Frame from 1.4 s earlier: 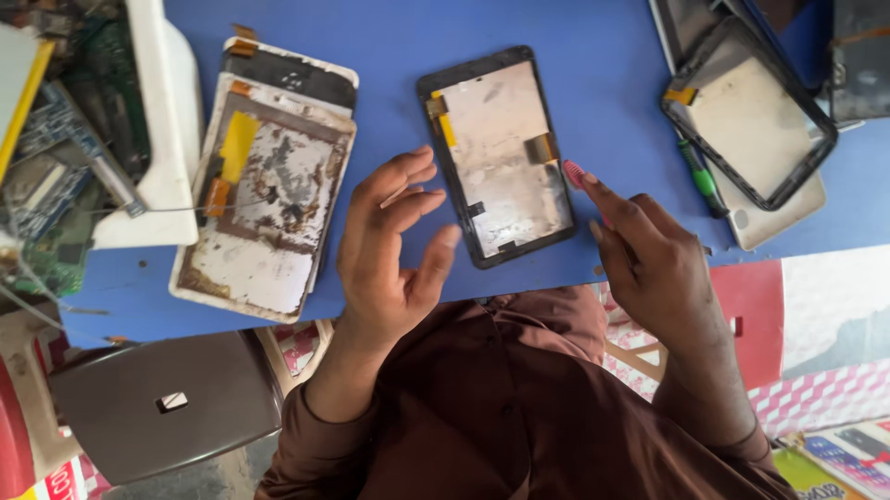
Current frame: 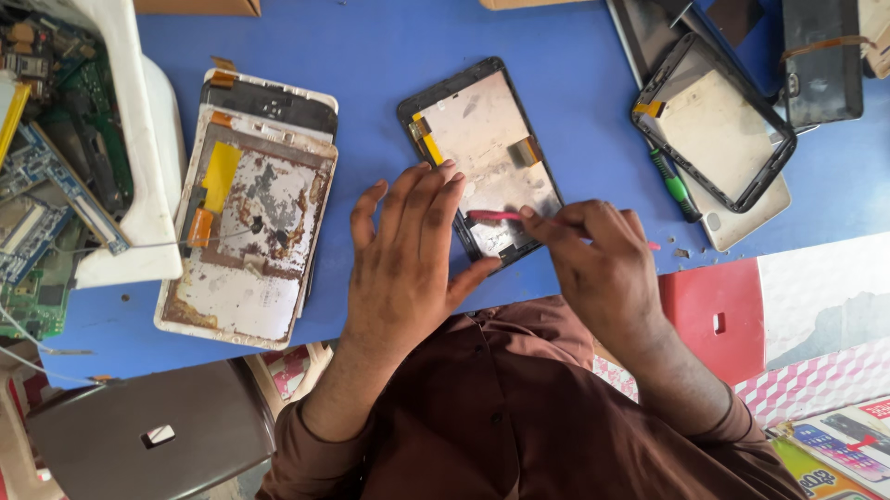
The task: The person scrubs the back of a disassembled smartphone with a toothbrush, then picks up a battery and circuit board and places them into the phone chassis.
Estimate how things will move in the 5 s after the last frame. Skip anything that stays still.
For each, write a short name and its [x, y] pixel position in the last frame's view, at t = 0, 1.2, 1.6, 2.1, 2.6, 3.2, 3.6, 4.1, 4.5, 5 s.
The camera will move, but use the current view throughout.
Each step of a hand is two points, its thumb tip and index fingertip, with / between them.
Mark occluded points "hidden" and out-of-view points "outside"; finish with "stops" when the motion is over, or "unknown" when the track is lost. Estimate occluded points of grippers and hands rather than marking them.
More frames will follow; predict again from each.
pink toothbrush: [556, 225] [568, 177] [547, 190] [548, 211] [575, 160] [535, 134] [532, 118] [542, 129] [564, 100] [562, 88]
black-framed phone chassis with silver back: [480, 164] [485, 169] [484, 172] [482, 173] [491, 176] [499, 165] [503, 169] [508, 176] stops
left hand: [505, 255]/[453, 176] [501, 271]/[420, 156] [500, 273]/[426, 154] [502, 278]/[422, 153] [434, 237]/[397, 149] [475, 241]/[455, 204] [476, 246]/[458, 209] [477, 245]/[460, 213] [479, 243]/[458, 215] [479, 244]/[456, 219]
right hand: [548, 228]/[532, 216] [541, 186]/[527, 175] [532, 193]/[512, 171] [543, 214]/[520, 202] [552, 177]/[544, 173] [521, 145]/[494, 147] [504, 145]/[492, 131] [504, 148]/[513, 131] [516, 127]/[519, 122] [530, 96]/[525, 88]

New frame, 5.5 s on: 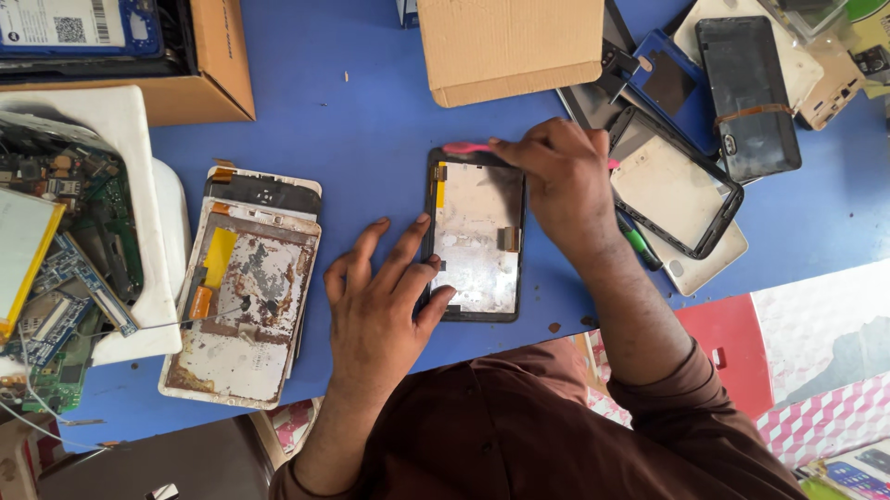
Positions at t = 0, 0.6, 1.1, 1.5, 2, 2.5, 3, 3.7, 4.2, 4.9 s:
pink toothbrush: [528, 154] [546, 168] [596, 173] [575, 183] [560, 164] [541, 162] [535, 168] [516, 165] [546, 177] [575, 200]
right hand: [526, 158]/[498, 144] [552, 160]/[528, 151] [577, 174]/[554, 165] [570, 178]/[550, 168] [546, 160]/[524, 148] [531, 158]/[508, 155] [521, 163]/[507, 169] [505, 167]/[488, 164] [530, 176]/[509, 167] [566, 202]/[555, 185]

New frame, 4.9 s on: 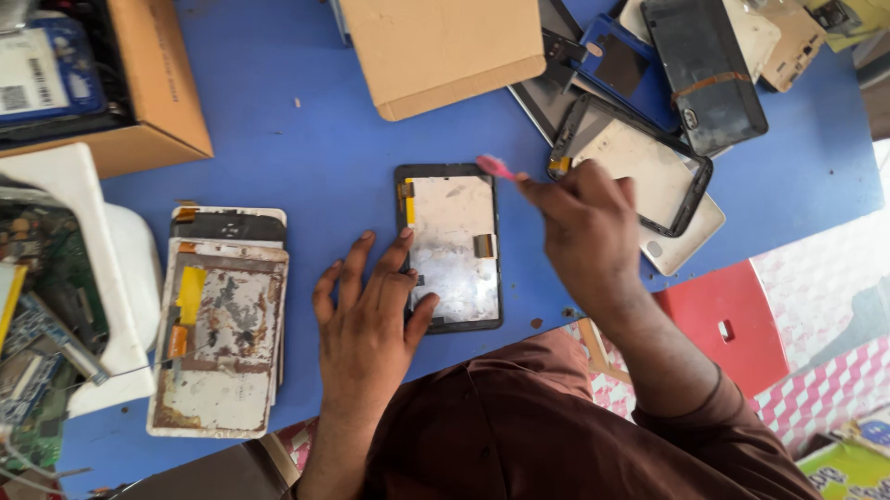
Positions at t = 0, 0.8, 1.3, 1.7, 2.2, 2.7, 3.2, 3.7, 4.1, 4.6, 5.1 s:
pink toothbrush: [542, 192] [543, 236] [535, 185] [530, 174] [532, 198] [537, 189] [535, 193] [538, 211] [547, 205] [524, 189] [527, 186]
right hand: [535, 195]/[521, 180] [535, 240]/[533, 224] [528, 188]/[521, 171] [522, 179]/[517, 172] [523, 199]/[519, 187] [523, 188]/[522, 186] [521, 193]/[523, 192] [526, 212]/[523, 203] [536, 204]/[532, 192] [509, 190]/[501, 178] [515, 188]/[504, 178]

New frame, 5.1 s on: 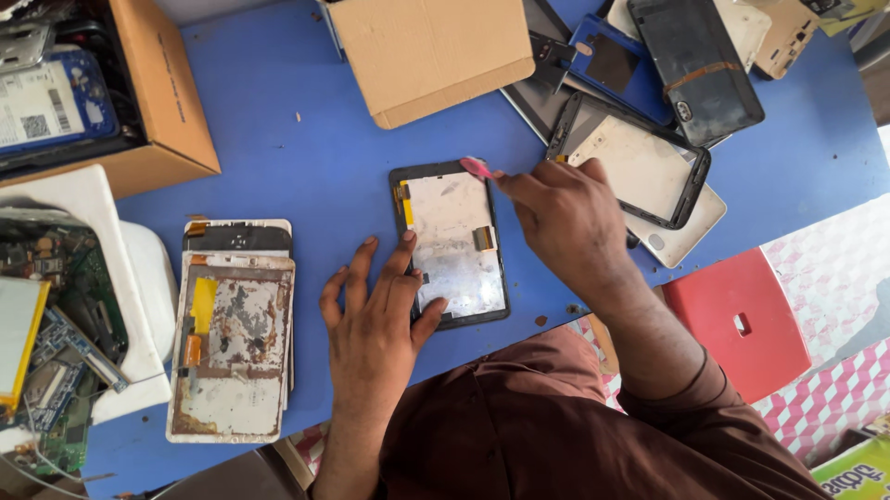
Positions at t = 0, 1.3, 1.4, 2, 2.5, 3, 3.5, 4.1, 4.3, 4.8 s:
pink toothbrush: [526, 190] [480, 192] [464, 194] [502, 185] [516, 162] [507, 170] [503, 180] [549, 284] [537, 311] [559, 342]
left hand: [446, 301]/[412, 287] [447, 306]/[413, 289] [448, 305]/[413, 288] [447, 304]/[413, 283] [442, 305]/[411, 286] [443, 300]/[412, 283] [440, 295]/[408, 280] [465, 319]/[397, 251] [473, 349]/[409, 256] [479, 351]/[433, 289]
right hand: [514, 192]/[503, 183] [473, 193]/[461, 185] [459, 194]/[442, 184] [483, 183]/[477, 183] [505, 169]/[492, 152] [493, 173]/[479, 157] [491, 177]/[482, 168] [544, 287]/[542, 247] [533, 327]/[518, 293] [554, 348]/[533, 320]

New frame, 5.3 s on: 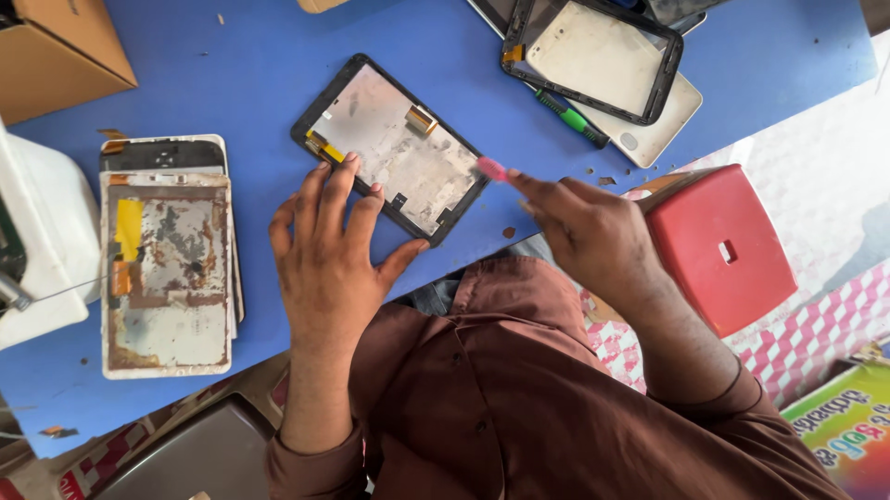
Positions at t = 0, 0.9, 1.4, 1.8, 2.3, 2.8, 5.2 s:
pink toothbrush: [545, 194] [553, 148] [487, 74] [481, 69] [481, 69] [475, 92] [486, 111]
black-framed phone chassis with silver back: [392, 150] [392, 150] [374, 157] stops
left hand: [424, 242]/[374, 196] [402, 222]/[359, 203] [350, 212]/[335, 249] [343, 208]/[307, 196] [238, 302]/[170, 304] outside unknown
right hand: [530, 211]/[515, 179] [557, 165]/[557, 118] [500, 82]/[487, 71] [515, 95]/[493, 84] [505, 94]/[488, 82] [505, 77]/[497, 46] [497, 109]/[494, 89]

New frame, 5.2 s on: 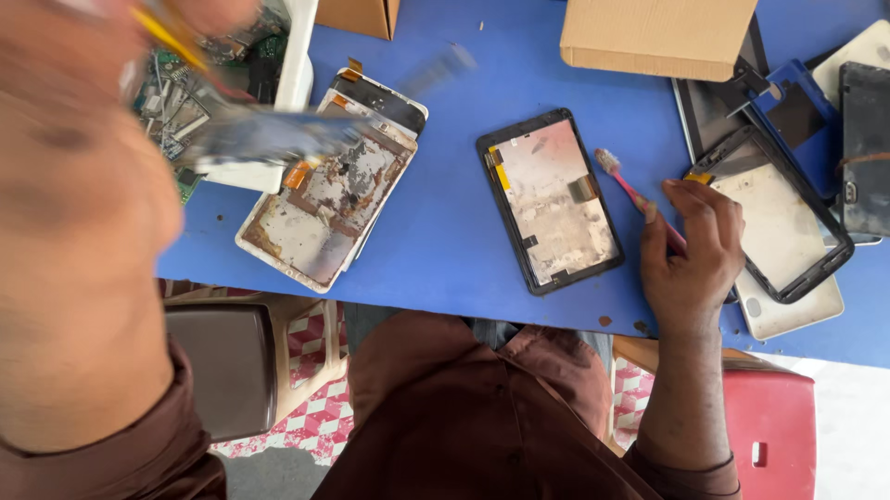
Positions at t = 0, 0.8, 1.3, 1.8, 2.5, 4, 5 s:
silver battery with yellow edges: [167, 31] [510, 249] [471, 242] [470, 241] [471, 235] [471, 240] [525, 264]
blue circuit board: [271, 136] [542, 313] [544, 233] [538, 211] [534, 200] [533, 198] [538, 209]
left hand: [219, 83]/outside [560, 340]/[493, 188] [510, 278]/[458, 192] [504, 274]/[457, 194] [509, 270]/[456, 192] [509, 269]/[452, 196] [526, 296]/[512, 203]
right hand: [658, 213]/[668, 197] [542, 317]/[564, 301] [578, 240]/[587, 241] [585, 238]/[590, 231] [573, 273]/[591, 235] [578, 260]/[587, 233] [577, 289]/[621, 246]

